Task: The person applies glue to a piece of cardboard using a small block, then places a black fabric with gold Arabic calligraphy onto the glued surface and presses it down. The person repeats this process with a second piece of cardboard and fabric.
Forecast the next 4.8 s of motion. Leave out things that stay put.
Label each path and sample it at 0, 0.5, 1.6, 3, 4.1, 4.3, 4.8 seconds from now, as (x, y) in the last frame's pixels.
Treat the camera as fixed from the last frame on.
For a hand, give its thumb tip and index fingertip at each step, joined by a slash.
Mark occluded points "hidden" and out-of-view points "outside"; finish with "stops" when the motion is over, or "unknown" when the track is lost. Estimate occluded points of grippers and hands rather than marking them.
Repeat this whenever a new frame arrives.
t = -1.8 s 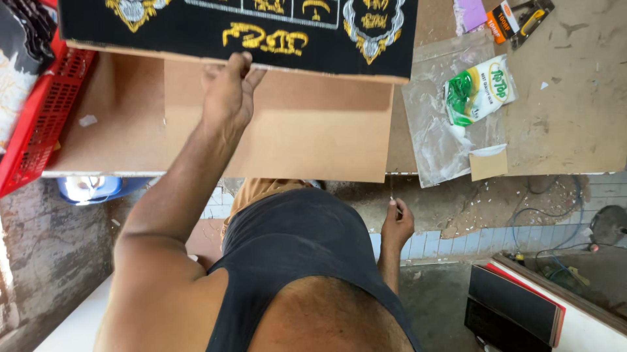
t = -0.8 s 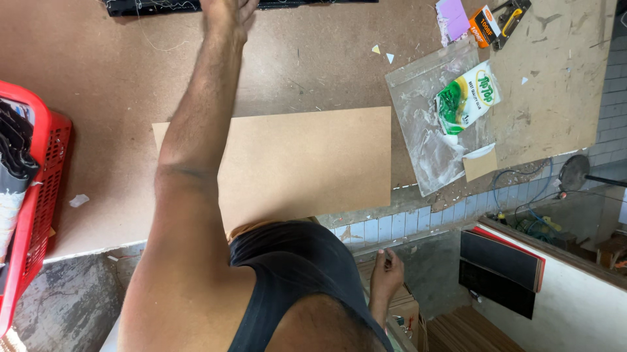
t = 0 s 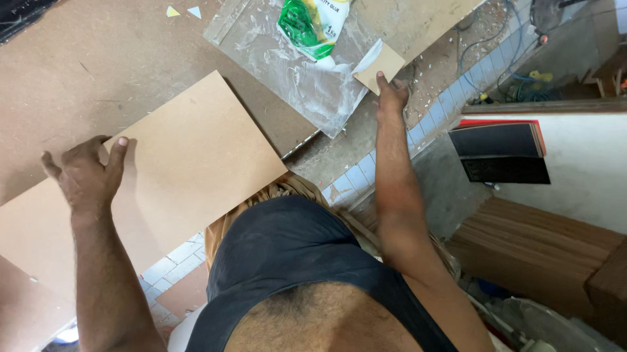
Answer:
large rectangular cardboard sheet: (147, 191) (138, 188) (209, 158) (221, 149) (191, 168) stops
small tan glue spreader block: (379, 66) (336, 82) (248, 164) (205, 212) (204, 245) (244, 170) (211, 172)
left hand: (122, 145)/(103, 145) (88, 227)/(80, 232) (105, 204)/(71, 183) (114, 160)/(86, 152) (152, 206)/(123, 165) (159, 206)/(125, 169) (147, 194)/(135, 173)
right hand: (381, 75)/(385, 77) (357, 84)/(348, 75) (263, 193)/(250, 183) (204, 232)/(203, 221) (211, 250)/(207, 242) (248, 196)/(250, 187) (219, 192)/(219, 185)

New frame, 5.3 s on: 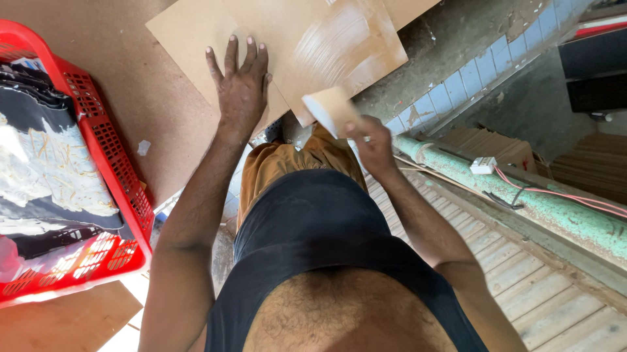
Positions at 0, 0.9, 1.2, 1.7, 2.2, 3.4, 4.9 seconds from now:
large rectangular cardboard sheet: (315, 44) (279, 63) (276, 65) (282, 62) (303, 58) (316, 46) (293, 50)
small tan glue spreader block: (332, 111) (422, 26) (418, 30) (372, 84) (381, 49) outside (277, 131)
left hand: (272, 75)/(266, 48) (246, 170)/(207, 146) (248, 171)/(204, 149) (245, 164)/(197, 143) (265, 151)/(208, 127) (212, 79)/(208, 79) (194, 97)/(187, 97)
right hand: (351, 126)/(347, 121) (435, 38)/(429, 29) (432, 41)/(424, 33) (382, 101)/(373, 90) (386, 74)/(386, 64) outside (299, 139)/(300, 134)

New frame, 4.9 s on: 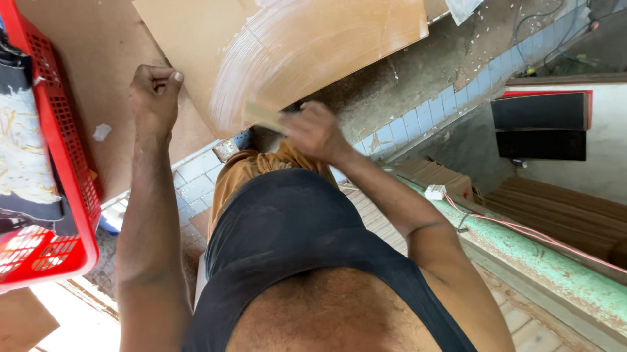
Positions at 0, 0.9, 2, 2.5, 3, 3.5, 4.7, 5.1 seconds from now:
large rectangular cardboard sheet: (289, 44) (289, 39) (281, 18) (247, 46) (253, 76) (263, 73) (287, 66) (263, 69)
small tan glue spreader block: (267, 117) (225, 126) outside (466, 4) (402, 67) (297, 144) (348, 107) (391, 79)
left hand: (180, 75)/(172, 74) (172, 75)/(162, 66) (158, 135)/(133, 121) (291, 141)/(298, 139) (259, 156)/(254, 153) (239, 129)/(221, 103) (238, 141)/(257, 113) (228, 162)/(163, 131)
right hand: (289, 128)/(290, 123) (243, 135)/(239, 127) outside (470, 17)/(462, 16) (410, 87)/(402, 81) (309, 151)/(301, 145) (353, 124)/(349, 117) (395, 94)/(394, 84)

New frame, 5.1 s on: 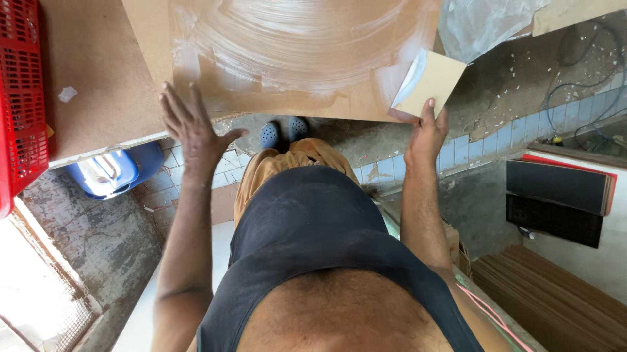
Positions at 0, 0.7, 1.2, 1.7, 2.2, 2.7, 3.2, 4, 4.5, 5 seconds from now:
large rectangular cardboard sheet: (304, 49) (299, 36) (309, 41) (305, 58) (303, 46) (337, 8) (321, 13) (209, 112) stops
small tan glue spreader block: (429, 85) (416, 42) (384, 77) (367, 40) (264, 139) (557, 4) (540, 23) stops
bunch of black embroidered fabrics: hidden hidden hidden hidden outside outside outside outside outside (97, 121)
left hand: (246, 134)/(191, 83) (202, 124)/(161, 98) (199, 128)/(169, 103) (198, 127)/(162, 101) (200, 120)/(160, 94) (213, 120)/(183, 99) (204, 123)/(180, 93) (116, 124)/(63, 111) outside outside
right hand: (432, 101)/(430, 91) (422, 60)/(420, 56) (401, 92)/(395, 80) (377, 64)/(377, 53) (283, 140)/(281, 137) (553, 30)/(547, 24) (448, 78)/(464, 61) (412, 100)/(431, 77) (377, 80)/(387, 66) (185, 114)/(148, 62)

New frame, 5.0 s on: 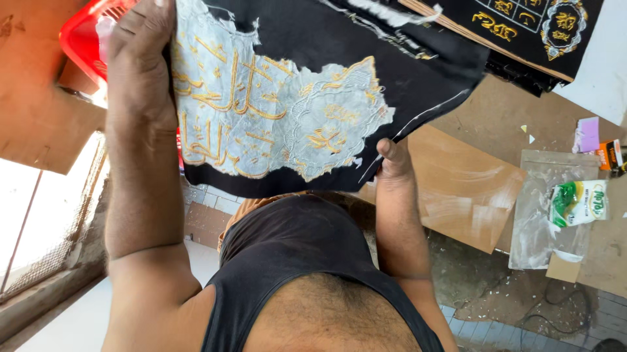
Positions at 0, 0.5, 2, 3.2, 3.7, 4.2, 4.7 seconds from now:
bunch of black embroidered fabrics: (304, 98) (333, 88) (320, 82) (256, 32) stops
black fabric with gold Arabic calligraphy: hidden hidden hidden (244, 24) (244, 29) (264, 55) (385, 95)
left hand: outside/(184, 9) (276, 112)/(305, 65) (251, 74)/(276, 89) (190, 53)/(172, 41) (213, 33)/(208, 33) (362, 123)/(360, 114) (357, 91)/(351, 49)
right hand: (384, 146)/(374, 100) (337, 112)/(325, 99) (396, 57)/(383, 46) (371, 38)/(371, 32) (374, 96)/(371, 93) (361, 68)/(363, 60) (524, 139)/(524, 135)

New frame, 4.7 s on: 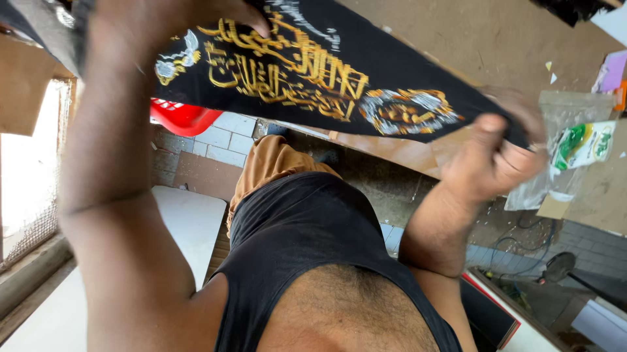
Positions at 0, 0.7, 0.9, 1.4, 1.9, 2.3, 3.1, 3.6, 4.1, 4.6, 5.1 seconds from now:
black fabric with gold Arabic calligraphy: (289, 73) (489, 191) (503, 248) (474, 221) (449, 118) (445, 111) (446, 107) (434, 108) (436, 111) (430, 110) (436, 110)
left hand: (263, 65)/(236, 3) (286, 132)/(286, 120) (317, 207)/(319, 197) (319, 137)/(310, 140) (349, 21)/(344, 20) (336, 10)/(327, 26) (325, 14)/(315, 20) (297, 35)/(283, 35) (303, 37)/(302, 40) (298, 31)/(290, 30) (314, 17)/(301, 38)
right hand: (491, 112)/(494, 102) outside/(626, 269) (608, 299)/(600, 284) (581, 233)/(581, 233) (563, 114)/(560, 116) (563, 109)/(561, 110) (574, 108)/(561, 116) (533, 136)/(536, 133) (541, 132)/(535, 135) (532, 133)/(532, 137) (541, 133)/(538, 137)

